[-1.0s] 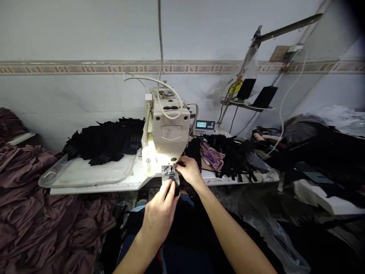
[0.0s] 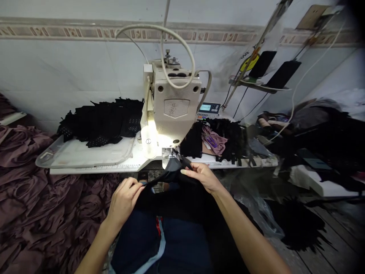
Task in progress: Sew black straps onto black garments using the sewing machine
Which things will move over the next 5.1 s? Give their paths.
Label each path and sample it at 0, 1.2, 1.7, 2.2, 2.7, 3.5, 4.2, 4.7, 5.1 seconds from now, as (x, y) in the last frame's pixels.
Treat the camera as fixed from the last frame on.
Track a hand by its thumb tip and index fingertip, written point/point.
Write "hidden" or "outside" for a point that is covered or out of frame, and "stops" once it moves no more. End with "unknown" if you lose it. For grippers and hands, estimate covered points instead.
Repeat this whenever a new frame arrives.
black garment: (170, 195) (187, 220) (185, 214) (181, 208) (188, 210) (178, 203) (208, 201) (223, 210) (221, 211)
black strap: hidden (180, 194) (181, 166) (177, 167) (177, 164) (178, 167) hidden hidden hidden
left hand: (143, 186)/(145, 187) (179, 205)/(182, 208) (173, 188)/(176, 182) (176, 185)/(179, 172) (180, 183)/(180, 169) (178, 178)/(178, 163) (183, 224)/(184, 222) (182, 221)/(188, 209) (179, 224)/(185, 212)

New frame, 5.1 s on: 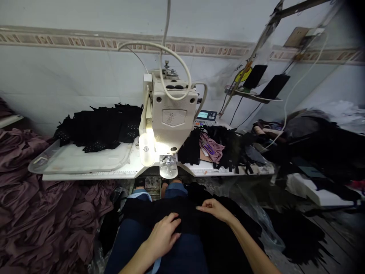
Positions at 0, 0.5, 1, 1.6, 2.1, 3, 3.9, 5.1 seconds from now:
black garment: (163, 211) (166, 215) (168, 216) (176, 211) (161, 223) (172, 225) (174, 218) (181, 202)
left hand: (177, 237)/(183, 223) (166, 213)/(170, 211) (144, 218)/(140, 215) (163, 211)/(169, 211) (162, 228)/(161, 222) (171, 203)/(168, 213) (170, 190)/(176, 181) (181, 184)/(175, 170)
right hand: (198, 210)/(205, 214) (192, 211)/(189, 218) (199, 212)/(202, 211) (192, 208)/(193, 202) (168, 220)/(167, 221) (164, 195)/(165, 198) (176, 180)/(169, 169) (183, 170)/(182, 178)

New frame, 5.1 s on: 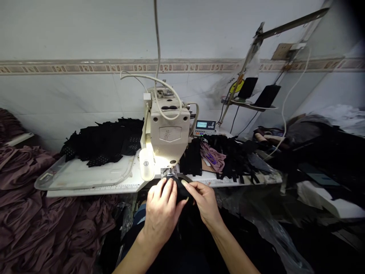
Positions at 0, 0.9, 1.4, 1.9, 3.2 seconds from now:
black garment: (184, 217) (175, 207) (187, 223) (184, 246) (181, 238)
left hand: (183, 197)/(177, 183) (163, 188)/(163, 193) (180, 254)/(178, 258) (185, 214)/(191, 218) (173, 213)/(173, 218)
right hand: (184, 182)/(184, 190) (194, 210)/(205, 209) (205, 202)/(203, 203) (192, 228)/(185, 237) (176, 202)/(176, 205)

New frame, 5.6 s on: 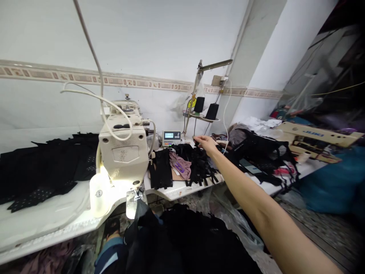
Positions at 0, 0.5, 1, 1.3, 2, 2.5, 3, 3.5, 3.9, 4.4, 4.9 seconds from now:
black garment: hidden hidden hidden (143, 254) (144, 270) (146, 259) (149, 261) (152, 246) (138, 246) (135, 252) (139, 266)
black strap: (197, 143) (195, 189) (176, 265) (165, 257) (145, 234) (143, 210) (147, 217) (150, 210) (147, 218) (145, 228) (144, 204)
right hand: (192, 136)/(194, 141) (193, 185)/(196, 188) (173, 255)/(177, 254) (160, 242)/(165, 251) (144, 238)/(149, 237) (142, 202)/(145, 204) (152, 222)/(147, 229) (155, 213)/(154, 220) (152, 219)/(150, 227) (140, 241)/(152, 226) (147, 193)/(149, 193)

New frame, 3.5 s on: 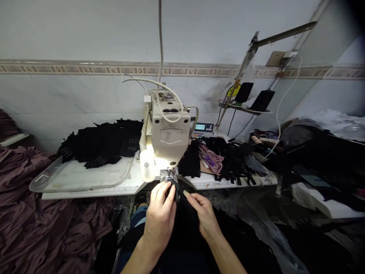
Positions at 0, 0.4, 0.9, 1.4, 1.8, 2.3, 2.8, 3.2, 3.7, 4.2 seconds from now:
black garment: (182, 217) (171, 214) (168, 216) (172, 227) (180, 225) (179, 227) (168, 222) (164, 221) (179, 235) (179, 217)
black strap: (180, 189) (178, 195) (177, 201) (177, 183) (176, 178) (176, 178) (189, 187) (200, 215) (185, 205) (178, 183)
left hand: (170, 199)/(176, 186) (167, 194)/(163, 196) (167, 199)/(165, 202) (172, 198)/(172, 206) (174, 203)/(177, 188) (168, 200)/(172, 187) (133, 225)/(130, 224) (139, 206)/(137, 212) (174, 216)/(173, 220) (167, 202)/(176, 186)
right hand: (186, 193)/(183, 198) (182, 197)/(180, 203) (173, 209)/(182, 202) (180, 174)/(180, 175) (175, 164)/(173, 164) (176, 162)/(176, 164) (185, 204)/(190, 206) (195, 226)/(202, 228) (170, 206)/(173, 212) (181, 178)/(180, 185)

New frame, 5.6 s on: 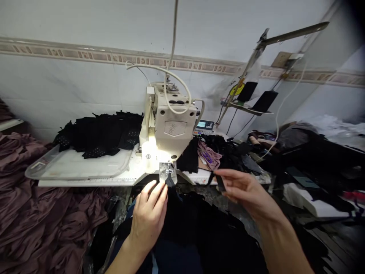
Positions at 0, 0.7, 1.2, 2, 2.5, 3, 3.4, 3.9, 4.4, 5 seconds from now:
black garment: (174, 217) (176, 222) (177, 219) (177, 216) (164, 207) (171, 210) (177, 215) (182, 227) (175, 218) (179, 214)
black strap: (217, 180) (174, 192) (176, 182) (175, 182) (171, 186) (175, 186) (189, 196) (185, 194) (175, 180) (176, 172)
left hand: (163, 197)/(170, 186) (170, 194)/(173, 185) (167, 191)/(176, 183) (166, 188)/(175, 175) (164, 183)/(160, 189) (169, 194)/(168, 190) (167, 197)/(164, 207) (175, 210)/(175, 197) (174, 191)/(177, 195) (170, 194)/(175, 180)
right hand: (220, 184)/(213, 173) (172, 183)/(173, 186) (175, 176)/(176, 183) (178, 181)/(176, 185) (173, 192)/(175, 199) (177, 189)/(177, 183) (185, 193)/(187, 189) (182, 192)/(183, 193) (176, 171)/(177, 174) (173, 161)/(172, 160)

